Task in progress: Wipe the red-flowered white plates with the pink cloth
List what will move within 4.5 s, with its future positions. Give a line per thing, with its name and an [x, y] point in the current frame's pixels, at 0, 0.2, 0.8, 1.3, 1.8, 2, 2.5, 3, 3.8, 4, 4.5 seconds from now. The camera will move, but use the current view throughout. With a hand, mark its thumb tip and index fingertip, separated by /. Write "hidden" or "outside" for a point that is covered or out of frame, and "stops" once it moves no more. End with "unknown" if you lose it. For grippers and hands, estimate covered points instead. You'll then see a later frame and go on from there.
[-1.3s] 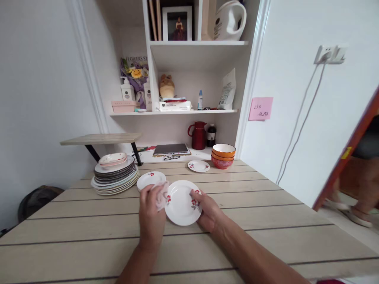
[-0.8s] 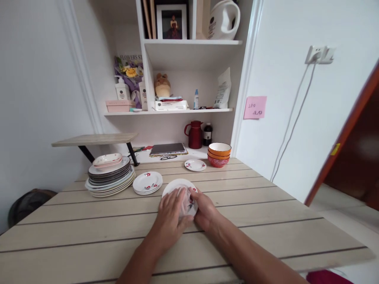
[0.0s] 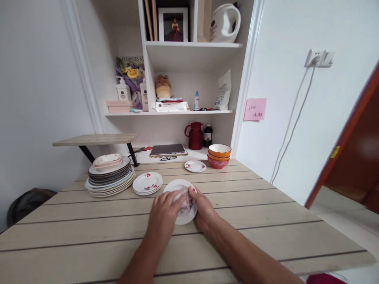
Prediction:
pink cloth: [184, 203] [175, 195] [181, 199] [177, 199] [174, 200] [185, 205] [184, 205] [181, 205] [180, 202] [173, 199] [168, 196]
left hand: [177, 206]/[187, 196] [172, 203]/[179, 193] [177, 208]/[184, 199] [177, 207]/[181, 198] [174, 206]/[177, 197] [182, 212]/[188, 203] [183, 211]/[185, 203] [181, 209]/[183, 203] [175, 205]/[178, 193] [173, 203]/[173, 196] [168, 203]/[171, 192]

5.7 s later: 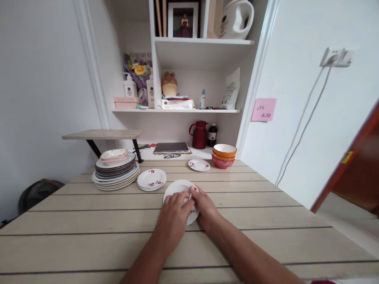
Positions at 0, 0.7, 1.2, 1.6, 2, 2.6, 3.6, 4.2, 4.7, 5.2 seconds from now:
pink cloth: [187, 200] [170, 193] [171, 192] [179, 196] [189, 203] [171, 194] [173, 201] [184, 201] [183, 199] [187, 201]
left hand: [186, 208]/[195, 202] [171, 200]/[175, 193] [170, 198]/[170, 183] [176, 205]/[184, 197] [184, 208]/[193, 201] [171, 200]/[176, 191] [171, 202]/[173, 202] [176, 212]/[188, 197] [179, 209]/[175, 193] [179, 205]/[189, 198]

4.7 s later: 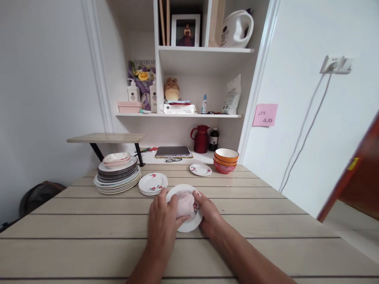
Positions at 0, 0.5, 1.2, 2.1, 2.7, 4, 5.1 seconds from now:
red-flowered white plate: [184, 208] [182, 209] [184, 207] [184, 207] [183, 208] [185, 211] [174, 206]
pink cloth: [184, 204] [189, 207] [178, 199] [181, 199] [175, 198] [191, 207] [172, 201]
left hand: [180, 215]/[176, 198] [181, 211]/[190, 203] [175, 212]/[179, 202] [174, 210]/[183, 195] [168, 208]/[176, 192] [181, 204]/[188, 201] [168, 194]/[181, 195]
right hand: [191, 190]/[188, 191] [188, 191]/[184, 192] [190, 190]/[186, 189] [190, 190]/[185, 190] [189, 191]/[184, 191] [193, 189]/[192, 188] [179, 203]/[170, 198]

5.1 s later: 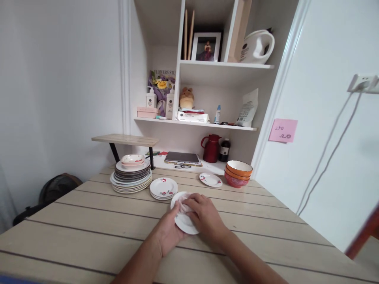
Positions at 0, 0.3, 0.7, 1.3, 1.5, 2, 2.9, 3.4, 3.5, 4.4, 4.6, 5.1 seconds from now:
pink cloth: [184, 207] [188, 218] [188, 207] [189, 214] [184, 209] [184, 211] [189, 206] [186, 202] [192, 207] [189, 221] [188, 203] [185, 204]
right hand: [191, 211]/[182, 204] [196, 226]/[184, 219] [195, 214]/[188, 208] [192, 219]/[191, 216] [186, 211]/[182, 207] [188, 216]/[185, 214] [193, 211]/[190, 206] [189, 207]/[187, 201] [195, 211]/[193, 205] [187, 226]/[185, 222] [189, 210]/[187, 203] [185, 211]/[183, 204]

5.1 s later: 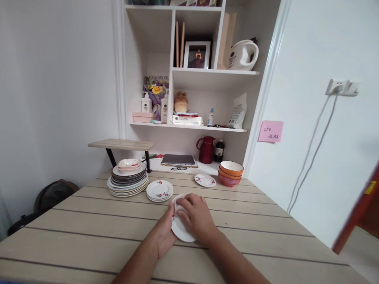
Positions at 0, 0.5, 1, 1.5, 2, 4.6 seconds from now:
red-flowered white plate: [185, 218] [186, 219] [183, 213] [175, 208] [172, 206] [204, 177]
pink cloth: [179, 205] [178, 221] [179, 222] [181, 222] [193, 203] [192, 216]
left hand: [177, 202]/[188, 202] [177, 203]/[188, 205] [175, 201]/[186, 202] [169, 199]/[181, 197] [168, 199]/[174, 196] [192, 206]/[196, 216]
right hand: [180, 211]/[177, 205] [176, 221]/[176, 217] [177, 225]/[178, 222] [179, 224]/[181, 223] [195, 203]/[192, 203] [214, 182]/[213, 185]

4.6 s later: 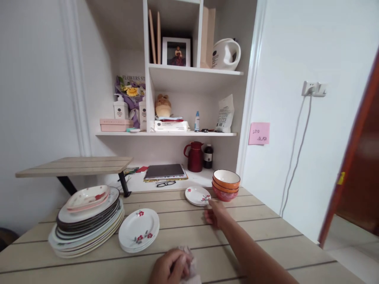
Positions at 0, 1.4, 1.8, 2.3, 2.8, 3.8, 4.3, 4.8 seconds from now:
pink cloth: [188, 266] [184, 280] [184, 280] [184, 280] outside [174, 251] [183, 252] [184, 247]
red-flowered white plate: [139, 227] hidden [144, 224] [172, 211] [199, 223] [182, 277] [188, 263] [182, 268]
left hand: [187, 253]/[193, 263] [131, 241]/[130, 233] [131, 241]/[133, 233] [130, 241]/[132, 235] [172, 259]/[177, 251] [164, 276]/[180, 249] [180, 279]/[185, 250] [182, 278]/[197, 257]

